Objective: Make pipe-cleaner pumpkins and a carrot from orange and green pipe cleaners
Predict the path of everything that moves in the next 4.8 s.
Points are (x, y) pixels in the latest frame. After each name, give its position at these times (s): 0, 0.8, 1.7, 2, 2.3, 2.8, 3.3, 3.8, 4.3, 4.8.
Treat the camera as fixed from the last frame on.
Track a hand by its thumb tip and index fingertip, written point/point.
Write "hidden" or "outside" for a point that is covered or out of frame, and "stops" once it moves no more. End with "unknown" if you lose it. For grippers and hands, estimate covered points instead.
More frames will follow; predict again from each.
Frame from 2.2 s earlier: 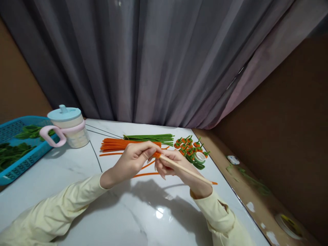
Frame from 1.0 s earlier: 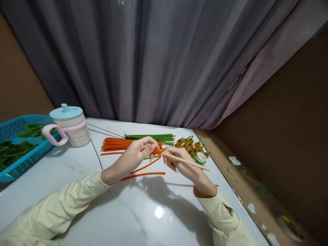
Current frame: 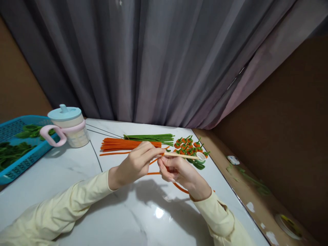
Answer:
wooden stick: (177, 155) (154, 145) (179, 150) (173, 147) (169, 149) (169, 154) (164, 151) (175, 171) (170, 163) (169, 163)
orange pipe cleaner: (160, 155) (157, 154) (158, 149) (156, 147) (157, 154) (159, 156) (159, 155) (162, 159) (164, 159) (166, 156)
left hand: (153, 153)/(167, 153) (145, 144)/(155, 145) (159, 149)/(150, 151) (152, 140)/(151, 146) (149, 151)/(162, 151) (148, 151)/(162, 154) (146, 152)/(161, 153) (158, 152)/(161, 158) (157, 154)/(166, 155) (166, 157)/(163, 166)
right hand: (159, 158)/(167, 172) (164, 167)/(158, 172) (173, 152)/(171, 153) (162, 166)/(161, 164) (157, 165)/(161, 171) (168, 171)/(166, 172) (175, 169)/(165, 172) (176, 154)/(169, 161) (167, 156)/(172, 164) (178, 166)/(171, 165)

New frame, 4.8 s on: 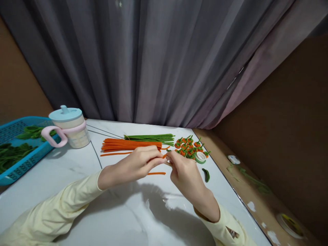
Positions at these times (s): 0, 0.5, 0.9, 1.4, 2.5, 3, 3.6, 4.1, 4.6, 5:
wooden stick: (168, 163) (184, 199) (175, 161) (159, 160) (178, 155) (169, 151) (156, 157) (165, 177) (172, 174) (171, 159)
orange pipe cleaner: (165, 156) (161, 178) (163, 185) (159, 162) (158, 155) (165, 177) (156, 156) (154, 167) (157, 162) (154, 153)
left hand: (165, 158)/(162, 167) (158, 175)/(170, 178) (152, 157)/(160, 159) (149, 156)/(152, 166) (160, 150)/(158, 156) (155, 151)/(159, 154) (150, 155)/(151, 166) (156, 161)/(148, 168) (159, 157)/(161, 156) (157, 147)/(155, 156)
right hand: (177, 166)/(170, 165) (159, 176)/(165, 187) (155, 161)/(154, 175) (172, 171)/(163, 172) (160, 160)/(155, 164) (160, 158)/(157, 166) (162, 161)/(158, 164) (165, 164)/(156, 173) (158, 160)/(157, 166) (154, 155)/(156, 165)

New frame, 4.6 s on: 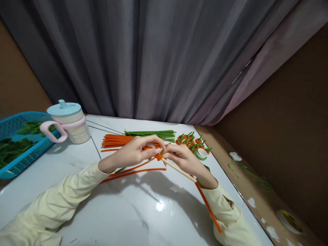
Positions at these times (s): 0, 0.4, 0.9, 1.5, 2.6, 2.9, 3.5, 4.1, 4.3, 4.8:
wooden stick: (176, 168) (175, 153) (159, 151) (168, 161) (170, 165) (178, 168) (175, 151) (175, 170) (180, 159) (166, 142)
orange pipe cleaner: (160, 156) (157, 147) (159, 152) (159, 154) (162, 159) (163, 159) (156, 146) (160, 157) (161, 151) (156, 144)
left hand: (163, 150)/(165, 150) (161, 141)/(158, 150) (154, 145)/(157, 152) (160, 147)/(155, 157) (159, 151)/(154, 163) (162, 153)/(163, 162) (154, 137)/(157, 146) (160, 149)/(159, 159) (161, 143)/(157, 150) (146, 137)/(156, 143)
right hand: (161, 154)/(160, 160) (158, 150)/(159, 160) (174, 163)/(166, 165) (175, 154)/(165, 158) (172, 151)/(172, 158) (173, 152)/(166, 161) (157, 151)/(152, 161) (173, 155)/(169, 162) (163, 150)/(165, 161) (157, 152)/(156, 160)

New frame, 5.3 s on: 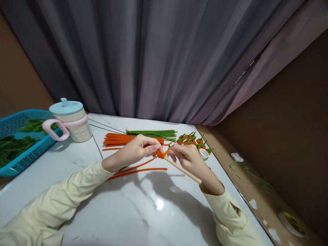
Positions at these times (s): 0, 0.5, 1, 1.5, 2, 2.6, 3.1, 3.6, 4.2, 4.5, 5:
wooden stick: (180, 168) (168, 143) (181, 166) (165, 145) (171, 145) (169, 151) (168, 163) (164, 151) (162, 147) (167, 160) (166, 144)
orange pipe cleaner: (161, 154) (159, 145) (162, 154) (160, 147) (161, 143) (160, 149) (157, 153) (159, 149) (159, 145) (159, 153) (162, 144)
left hand: (165, 146)/(162, 156) (147, 143)/(163, 143) (162, 147)/(164, 155) (146, 145)/(159, 146) (154, 138)/(159, 142) (159, 140)/(157, 148) (155, 146)/(151, 154) (147, 148)/(156, 151) (149, 148)/(157, 150) (155, 146)/(154, 153) (155, 144)/(159, 147)
right hand: (173, 152)/(173, 161) (161, 152)/(160, 163) (168, 155)/(169, 164) (171, 155)/(165, 159) (161, 144)/(158, 153) (163, 151)/(164, 161) (174, 158)/(171, 162) (171, 159)/(167, 161) (161, 149)/(159, 159) (175, 155)/(169, 159) (164, 143)/(158, 153)

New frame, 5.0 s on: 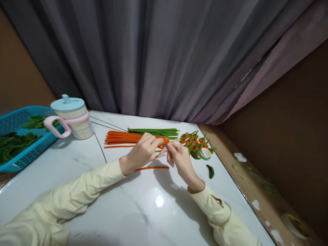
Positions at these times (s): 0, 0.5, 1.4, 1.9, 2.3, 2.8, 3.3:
wooden stick: (169, 142) (168, 158) (173, 207) (168, 192) (174, 186) (182, 187) (158, 118)
orange pipe cleaner: (165, 142) (162, 154) (171, 202) (166, 180) (172, 179) (181, 173) (159, 106)
left hand: (158, 143)/(162, 146) (152, 149)/(159, 156) (169, 193)/(172, 203) (169, 156)/(168, 164) (177, 150)/(177, 159) (187, 140)/(198, 149) (168, 77)/(169, 96)
right hand: (167, 141)/(162, 152) (177, 158)/(169, 162) (174, 201)/(169, 205) (167, 189)/(164, 192) (171, 184)/(171, 187) (177, 181)/(179, 176) (156, 114)/(158, 113)

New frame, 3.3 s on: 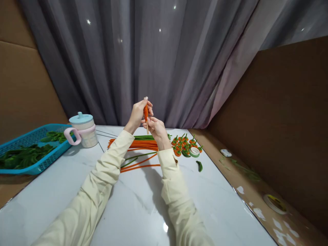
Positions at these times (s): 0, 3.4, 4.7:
wooden stick: (147, 122) (141, 101) (134, 106)
orange pipe cleaner: (146, 113) (146, 109) (139, 110)
left hand: (149, 95)/(152, 106) (144, 102)/(149, 108) (134, 105)/(141, 110)

